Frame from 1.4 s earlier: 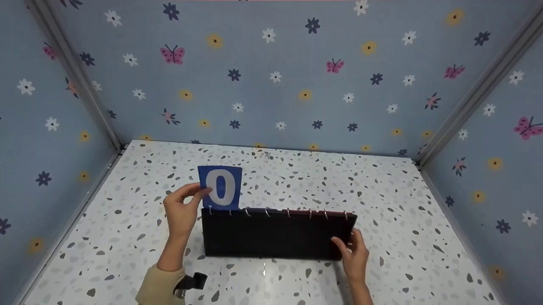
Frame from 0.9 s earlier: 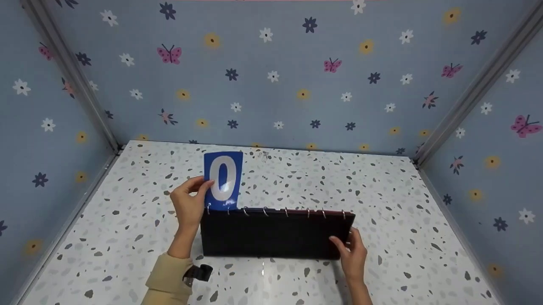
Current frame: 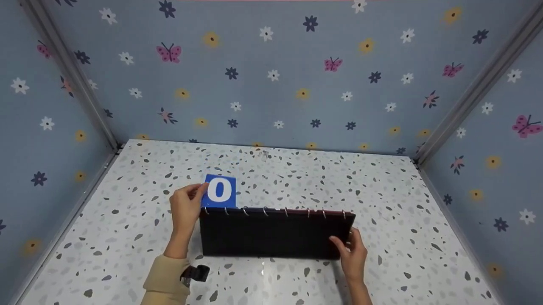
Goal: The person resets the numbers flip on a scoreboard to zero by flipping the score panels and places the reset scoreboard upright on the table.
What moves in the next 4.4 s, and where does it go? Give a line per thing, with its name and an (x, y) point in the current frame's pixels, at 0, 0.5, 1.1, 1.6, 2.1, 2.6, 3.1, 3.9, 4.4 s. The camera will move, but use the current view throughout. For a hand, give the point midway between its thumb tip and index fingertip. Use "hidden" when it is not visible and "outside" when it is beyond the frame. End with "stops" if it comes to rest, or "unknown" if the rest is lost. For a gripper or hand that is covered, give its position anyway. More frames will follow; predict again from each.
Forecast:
black flip scoreboard: (277, 233) (277, 233) (277, 233) (274, 231) (267, 230) (268, 231) (267, 232) (274, 219) (274, 217)
left hand: (199, 180) (193, 196) (204, 211) (208, 190) (212, 175) (215, 191) (256, 207) (266, 192) (264, 191)
right hand: (331, 226) (331, 226) (329, 228) (317, 248) (298, 261) (322, 268) (314, 253) (307, 269) (308, 260)

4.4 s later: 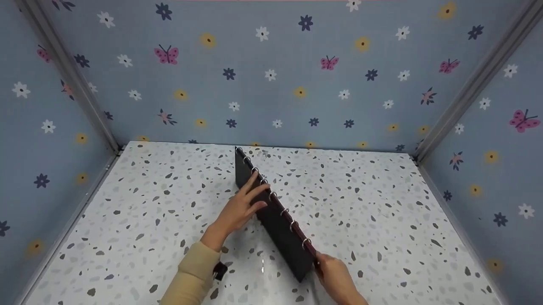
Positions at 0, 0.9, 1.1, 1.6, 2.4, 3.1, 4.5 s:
black flip scoreboard: (273, 214) (277, 205) (277, 205) (278, 208) (292, 222) (288, 221) (282, 220)
blue zero number card: hidden hidden hidden hidden (323, 188) (329, 196) (335, 225)
left hand: (262, 189) (306, 241) (305, 241) (283, 248) (237, 242) (211, 238) (215, 200)
right hand: (307, 256) (328, 238) (331, 231) (330, 220) (328, 192) (327, 188) (336, 219)

